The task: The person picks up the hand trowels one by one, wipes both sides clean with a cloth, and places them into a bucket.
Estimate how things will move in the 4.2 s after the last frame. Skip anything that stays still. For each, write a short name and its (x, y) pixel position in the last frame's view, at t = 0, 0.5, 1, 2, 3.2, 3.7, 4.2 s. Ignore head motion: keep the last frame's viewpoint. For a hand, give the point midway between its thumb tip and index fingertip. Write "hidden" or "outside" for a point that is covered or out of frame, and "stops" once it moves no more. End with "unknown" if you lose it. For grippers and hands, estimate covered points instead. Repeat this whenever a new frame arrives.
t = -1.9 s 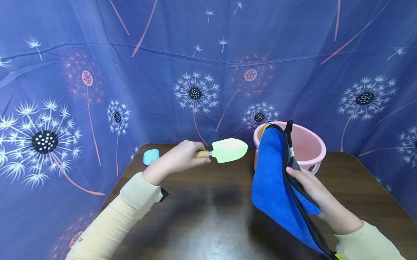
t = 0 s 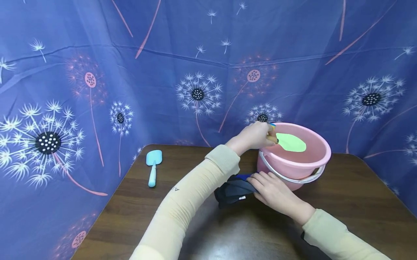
green trowel with wooden handle: (286, 142) (288, 151) (284, 156) hidden hidden hidden hidden
blue and gray cloth: (237, 190) (239, 193) (242, 192) (242, 190) (251, 187) stops
left hand: (281, 143) (285, 148) (285, 154) (284, 147) (232, 146) (187, 163) (162, 171)
right hand: (256, 186) (254, 188) (255, 188) (258, 186) (270, 185) stops

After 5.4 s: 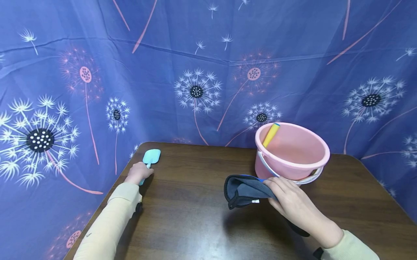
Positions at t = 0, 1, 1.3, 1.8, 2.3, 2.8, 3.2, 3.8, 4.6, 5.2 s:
light blue trowel: (149, 162) (153, 158) (158, 155) (171, 148) (190, 154) (215, 165) (224, 177) (229, 190) (236, 191) (235, 192)
blue and gray cloth: (251, 191) (257, 187) (258, 185) (261, 180) (262, 181) (253, 186) (250, 191) (248, 202) (253, 206) (254, 207)
left hand: (150, 174) (149, 170) (152, 166) (163, 160) (180, 166) (197, 174) (208, 184) (221, 194) (223, 194) (215, 193)
right hand: (271, 191) (278, 186) (280, 185) (284, 180) (282, 181) (275, 183) (268, 185) (260, 197) (261, 205) (268, 202)

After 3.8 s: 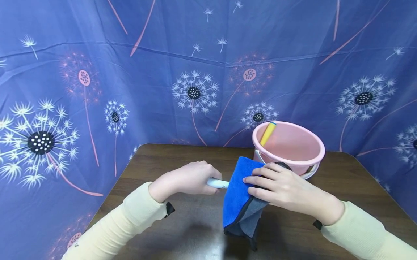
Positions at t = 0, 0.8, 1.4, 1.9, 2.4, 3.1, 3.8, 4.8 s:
light blue trowel: (226, 185) (232, 187) (232, 187) (223, 187) (217, 185) (216, 181) (225, 178) (226, 181)
blue and gray cloth: (246, 198) (251, 202) (251, 204) (257, 205) (261, 204) (258, 197) (246, 189) (241, 199)
left hand: (219, 191) (221, 192) (214, 191) (204, 190) (196, 189) (195, 186) (209, 182) (221, 186)
right hand: (256, 193) (258, 201) (265, 198) (271, 200) (275, 201) (274, 192) (259, 185) (249, 198)

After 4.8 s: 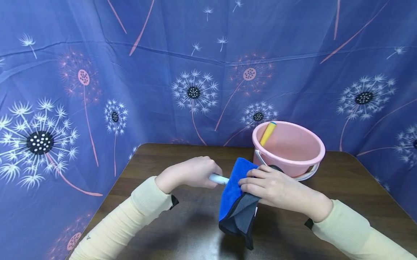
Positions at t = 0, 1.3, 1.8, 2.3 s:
light blue trowel: (226, 181) (222, 181) (216, 180) (208, 176)
blue and gray cloth: (240, 199) (256, 198) (263, 202) (262, 199)
left hand: (220, 186) (203, 185) (195, 186) (189, 183)
right hand: (249, 198) (267, 195) (273, 197) (275, 192)

